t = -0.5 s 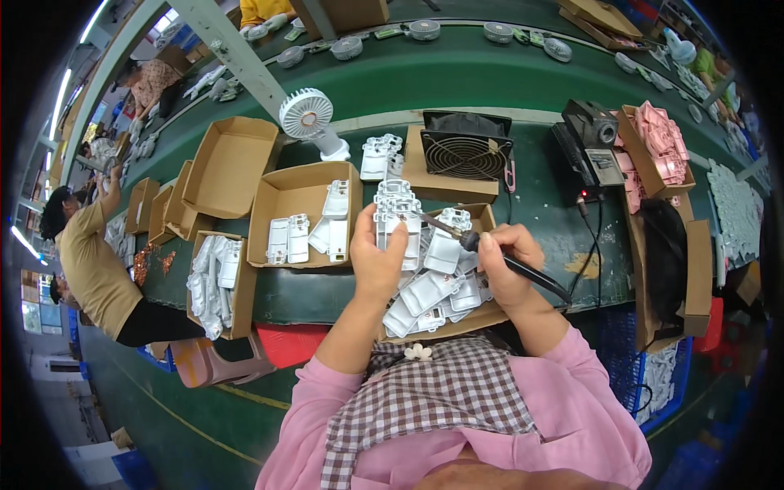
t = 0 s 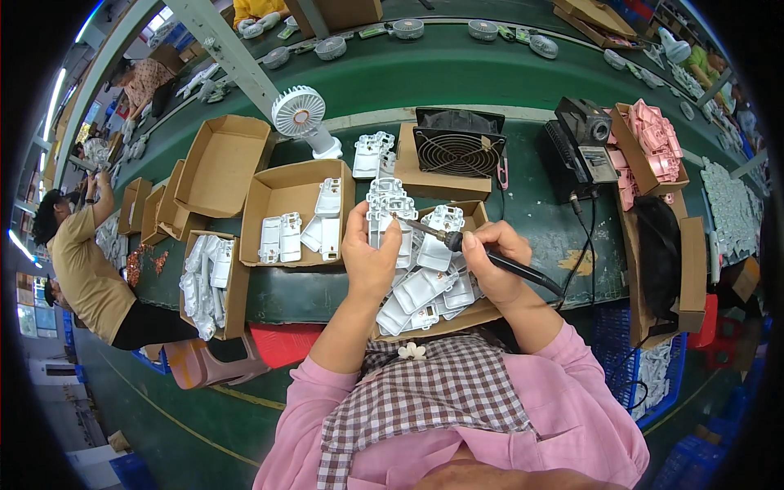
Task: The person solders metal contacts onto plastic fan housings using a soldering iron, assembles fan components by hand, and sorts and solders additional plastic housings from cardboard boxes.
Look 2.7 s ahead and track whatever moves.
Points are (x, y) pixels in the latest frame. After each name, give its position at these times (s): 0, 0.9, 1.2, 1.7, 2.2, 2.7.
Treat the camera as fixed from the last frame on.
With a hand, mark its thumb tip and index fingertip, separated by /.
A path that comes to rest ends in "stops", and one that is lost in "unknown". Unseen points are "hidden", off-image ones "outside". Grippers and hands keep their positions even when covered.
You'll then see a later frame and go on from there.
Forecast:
black soldering iron: (480, 250) (482, 249) (482, 249) (509, 243) (493, 251) (486, 253)
stack of white plastic housings: (390, 216) (394, 217) (394, 217) (407, 221) (398, 214) (392, 217)
left hand: (396, 223)/(376, 202) (400, 226)/(381, 203) (401, 226)/(382, 204) (426, 238)/(400, 210) (400, 224)/(393, 209) (394, 225)/(390, 209)
right hand: (463, 240)/(474, 244) (464, 238)/(473, 242) (463, 237)/(472, 242) (508, 233)/(511, 235) (484, 238)/(491, 244) (470, 244)/(479, 247)

